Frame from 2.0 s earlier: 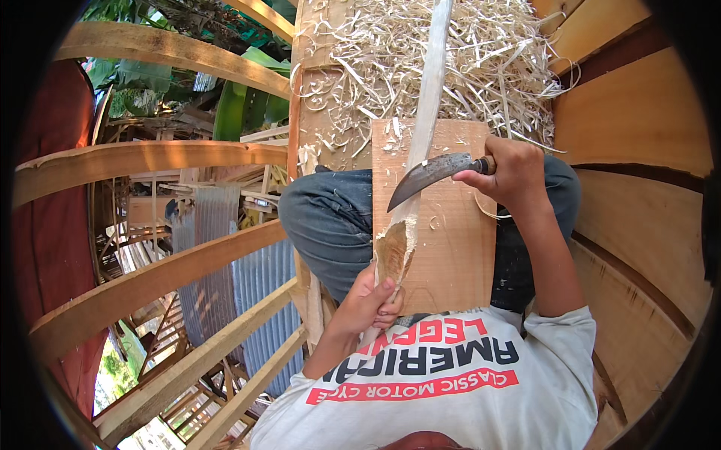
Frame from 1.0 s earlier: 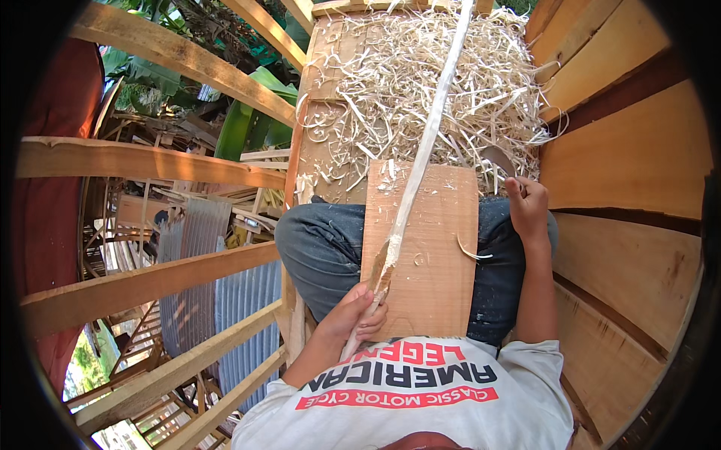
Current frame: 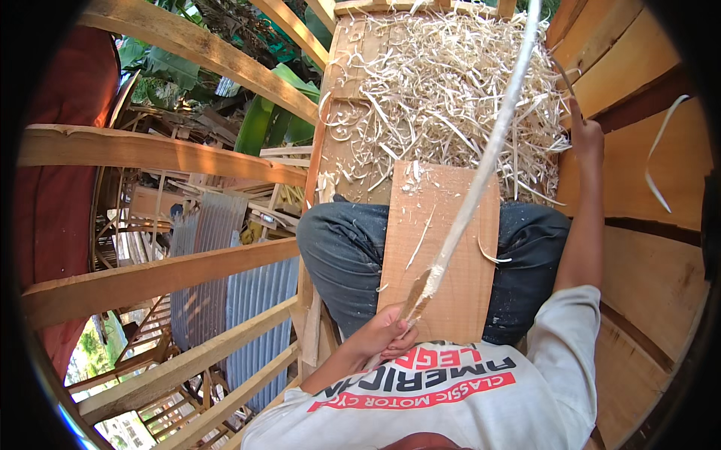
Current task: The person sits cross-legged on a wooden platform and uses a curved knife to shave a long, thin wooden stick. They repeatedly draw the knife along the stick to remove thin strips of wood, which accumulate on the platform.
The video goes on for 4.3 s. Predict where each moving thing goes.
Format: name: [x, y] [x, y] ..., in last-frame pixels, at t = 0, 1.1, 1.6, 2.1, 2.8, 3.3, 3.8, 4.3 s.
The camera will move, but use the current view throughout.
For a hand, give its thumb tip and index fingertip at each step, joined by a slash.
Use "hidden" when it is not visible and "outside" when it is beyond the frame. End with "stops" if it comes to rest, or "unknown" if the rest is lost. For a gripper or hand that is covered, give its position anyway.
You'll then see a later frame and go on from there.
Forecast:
curved knife with wooden handle: [570, 92] [504, 119] [492, 76] [524, 148] [474, 162] [510, 87] [483, 149] [452, 220]
long pale wooden stick: [484, 171] [469, 169] [443, 166] [435, 150] [441, 160] [451, 164] [456, 150] [440, 198]
left hand: [403, 314]/[418, 320] [397, 286]/[410, 313] [392, 281]/[405, 307] [387, 269]/[401, 284] [402, 286]/[414, 284] [402, 294]/[418, 285] [407, 285]/[412, 280] [378, 339]/[376, 332]
right hand: [575, 104]/[579, 140] [506, 128]/[534, 152] [515, 84]/[534, 112] [520, 159]/[533, 188] [474, 172]/[515, 178] [503, 97]/[529, 127] [490, 162]/[513, 185] [473, 258]/[476, 239]

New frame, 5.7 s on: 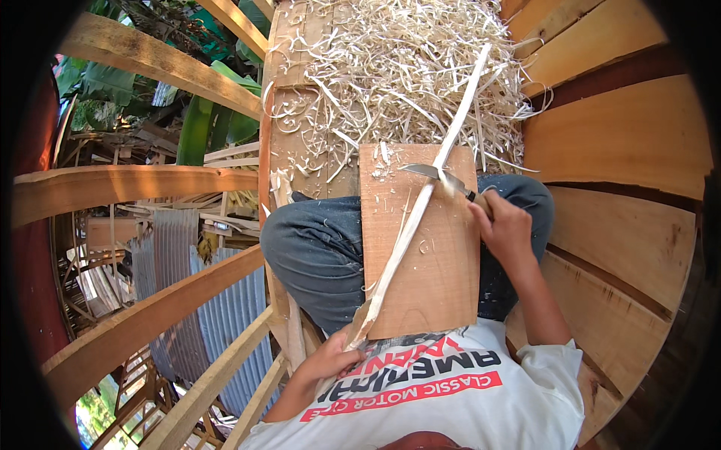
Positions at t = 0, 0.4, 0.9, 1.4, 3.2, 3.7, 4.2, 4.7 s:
curved knife with wooden handle: [447, 179] [415, 229] [477, 146] [418, 117] [492, 152] [529, 151] [458, 216] [456, 200]
long pale wooden stick: [421, 202] [407, 208] [414, 195] [398, 125] [455, 184] [485, 165] [403, 143] [441, 154]
left hand: [363, 356]/[370, 333] [356, 355]/[360, 339] [354, 351]/[359, 330] [374, 333]/[337, 304] outside [427, 327]/[406, 296] [414, 315]/[388, 274] [414, 320]/[395, 288]
right hand: [465, 218]/[483, 219] [455, 236]/[472, 231] [491, 184]/[495, 185] [378, 177]/[388, 166] [443, 204]/[453, 196] [458, 214]/[482, 204] [453, 239]/[466, 239] [456, 222]/[485, 216]

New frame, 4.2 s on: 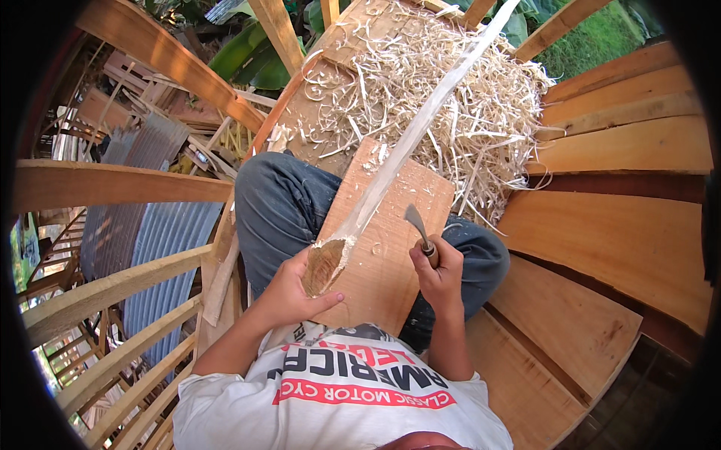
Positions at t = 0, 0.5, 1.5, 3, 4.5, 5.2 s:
curved knife with wooden handle: [421, 231] [426, 216] [542, 153] [497, 157] [412, 222] [561, 169]
long pale wooden stick: [406, 146] [433, 169] [460, 193] [445, 182] [412, 184] [444, 190]
left hand: [344, 299]/[337, 252] [344, 300]/[337, 267] [348, 319]/[337, 301] [345, 305]/[335, 279] [346, 292]/[329, 274] [349, 304]/[331, 290]
right hand: [408, 247]/[419, 255] [418, 233]/[444, 242] [536, 164]/[528, 200] [481, 172]/[499, 195] [410, 233]/[449, 239] [551, 179]/[539, 212]

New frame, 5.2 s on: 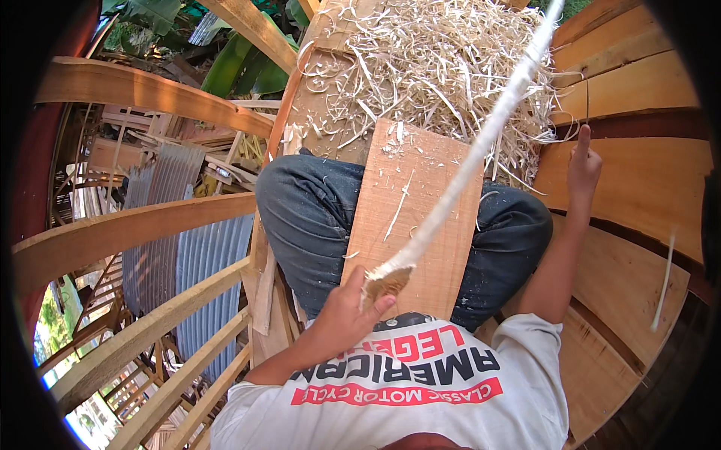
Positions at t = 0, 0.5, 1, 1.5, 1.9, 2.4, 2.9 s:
curved knife with wooden handle: [587, 116] [438, 196] [465, 135] [551, 91] [511, 132] [453, 163] [483, 148]
long pale wooden stick: [472, 160] [433, 149] [433, 157] [480, 161] [420, 133] [445, 132] [470, 150]
left hand: [394, 297]/[374, 284] [383, 274]/[373, 244] [390, 282]/[377, 259] [397, 299]/[386, 281] [378, 260]/[370, 245] [396, 250]/[392, 235] [420, 258]/[411, 242]
right hand: [580, 129]/[573, 165] [460, 199]/[471, 213] [492, 142]/[501, 148] [543, 94]/[547, 111] [502, 143]/[509, 162] [472, 163]/[479, 173] [499, 154]/[502, 157]

